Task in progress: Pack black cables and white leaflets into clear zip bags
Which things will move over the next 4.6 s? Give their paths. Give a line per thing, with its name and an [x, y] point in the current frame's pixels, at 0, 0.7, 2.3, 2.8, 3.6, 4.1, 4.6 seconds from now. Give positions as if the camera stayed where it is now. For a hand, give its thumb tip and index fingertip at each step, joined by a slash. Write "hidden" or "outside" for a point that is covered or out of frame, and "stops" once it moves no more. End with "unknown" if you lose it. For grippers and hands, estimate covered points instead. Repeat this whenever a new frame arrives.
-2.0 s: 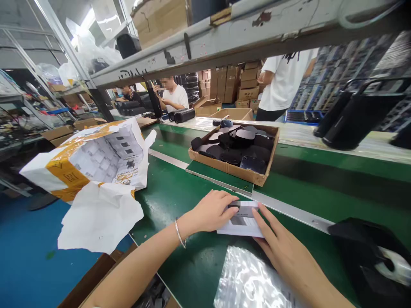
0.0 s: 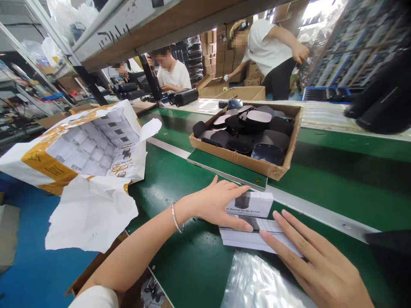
stack of white leaflets: [249, 205] [248, 205] [261, 222] [258, 251] outside [284, 239] [290, 233]
left hand: [255, 235]/[254, 188] [255, 233]/[254, 189] [251, 230]/[257, 235] [242, 250]/[248, 263] outside [280, 276]/[256, 183] [285, 255]/[252, 185]

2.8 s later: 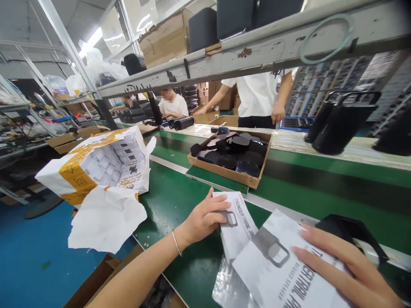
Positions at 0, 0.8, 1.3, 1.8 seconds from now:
stack of white leaflets: [234, 222] [281, 255] [254, 223] [261, 222]
left hand: [224, 221]/[227, 227] [248, 255]/[246, 266] [250, 245]/[234, 186] [255, 234]/[235, 190]

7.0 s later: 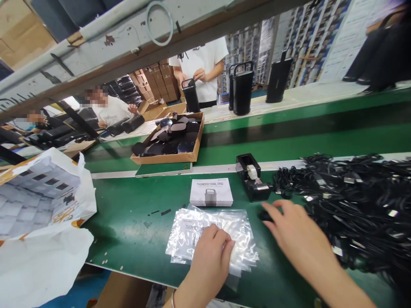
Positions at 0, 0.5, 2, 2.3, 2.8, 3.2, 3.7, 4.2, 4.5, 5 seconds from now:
white leaflet: [200, 240] [196, 240] [218, 242] [224, 240] [233, 242] [228, 232] [229, 232] [229, 221] [227, 225] outside
clear zip bag: [212, 242] [211, 244] [221, 239] [225, 239] [234, 241] [230, 234] [230, 234] [231, 234] [230, 239] outside
coiled black cable: [266, 216] [243, 242] [208, 243] [214, 246] [227, 251] [223, 242] [224, 242] [232, 246] [232, 252] hidden
left hand: [228, 242]/[233, 248] [223, 233]/[226, 243] [205, 212]/[220, 221] [212, 215]/[218, 214] [225, 216]/[222, 220] [221, 213]/[220, 215] [221, 210]/[218, 213] [227, 217]/[223, 220] [221, 218]/[218, 219] outside/[116, 300]
right hand: [268, 220]/[259, 211] [250, 247]/[242, 247] unknown

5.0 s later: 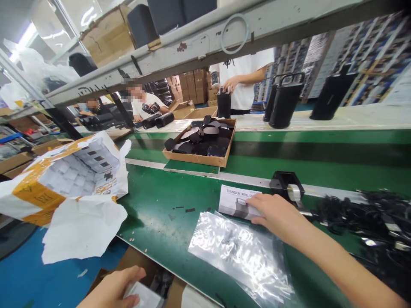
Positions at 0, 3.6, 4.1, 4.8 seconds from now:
white leaflet: [239, 200] hidden [306, 301] [233, 252]
clear zip bag: hidden [236, 247] [234, 247] [244, 254]
left hand: [140, 290]/[144, 276] [259, 259]/[267, 269] [260, 264]/[265, 270] [267, 259]/[272, 272]

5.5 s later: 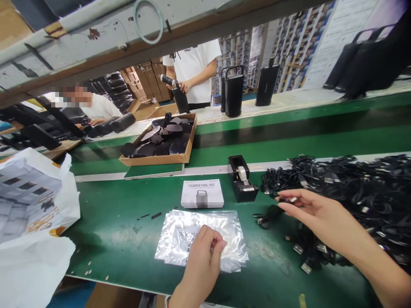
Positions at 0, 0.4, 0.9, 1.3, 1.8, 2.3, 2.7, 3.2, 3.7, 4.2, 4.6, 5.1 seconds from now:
white leaflet: [187, 241] [188, 243] [185, 250] [184, 253] [180, 258] [218, 259] [211, 243] [221, 239] [222, 240] [220, 230] [220, 229] [219, 223]
clear zip bag: [202, 244] [204, 244] [206, 252] [204, 255] [184, 254] [218, 253] [211, 242] [221, 236] [222, 238] [221, 232] [221, 231] [220, 236]
coiled black cable: [288, 202] [289, 212] [242, 233] [218, 239] [174, 252] [210, 264] [205, 238] [220, 245] [219, 248] [219, 240] [220, 239] [225, 246]
coiled black cable: [268, 216] [261, 219] [255, 221] stops
left hand: [219, 240]/[222, 249] [217, 240]/[221, 248] [217, 241]/[220, 249] [217, 247]/[222, 256] [155, 222]/[168, 203] [195, 227]/[211, 227] [199, 218]/[195, 209] [207, 221]/[205, 216] [205, 215]/[207, 207] [210, 213]/[207, 221] [208, 213]/[206, 222] [212, 223]/[210, 234]
right hand: [279, 205]/[277, 198] [292, 212]/[291, 211] [250, 231]/[250, 240] [221, 244]/[224, 255] [165, 240]/[182, 235] [227, 241]/[245, 240] [227, 222]/[227, 216] [233, 212]/[230, 216] [238, 217]/[234, 226] [242, 180]/[247, 190] [250, 204]/[254, 211] [223, 220]/[232, 215]

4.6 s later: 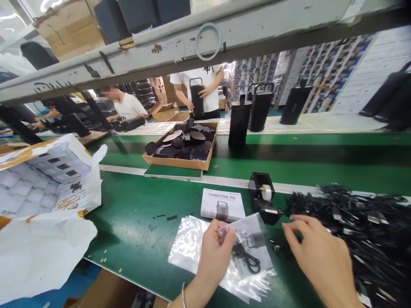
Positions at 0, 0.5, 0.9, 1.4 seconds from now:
white leaflet: [247, 246] [247, 239] [186, 287] hidden
clear zip bag: [248, 249] [248, 255] [186, 289] hidden
coiled black cable: [247, 258] [254, 267] [170, 304] hidden
left hand: [236, 227]/[230, 235] [242, 239]/[235, 250] [179, 263]/[170, 275] [133, 300]/[130, 307]
right hand: [280, 227]/[283, 235] [252, 237]/[260, 235] [241, 242]/[240, 238] [231, 214]/[227, 208]

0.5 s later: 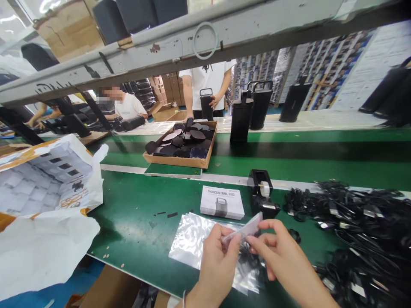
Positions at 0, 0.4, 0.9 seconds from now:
white leaflet: [244, 234] [185, 279] hidden
clear zip bag: [245, 248] [185, 281] hidden
coiled black cable: [250, 259] [170, 295] hidden
left hand: [239, 232]/[233, 243] [179, 257]/[170, 268] [135, 293]/[132, 300]
right hand: [249, 232]/[257, 229] [238, 237]/[238, 232] [230, 210]/[225, 204]

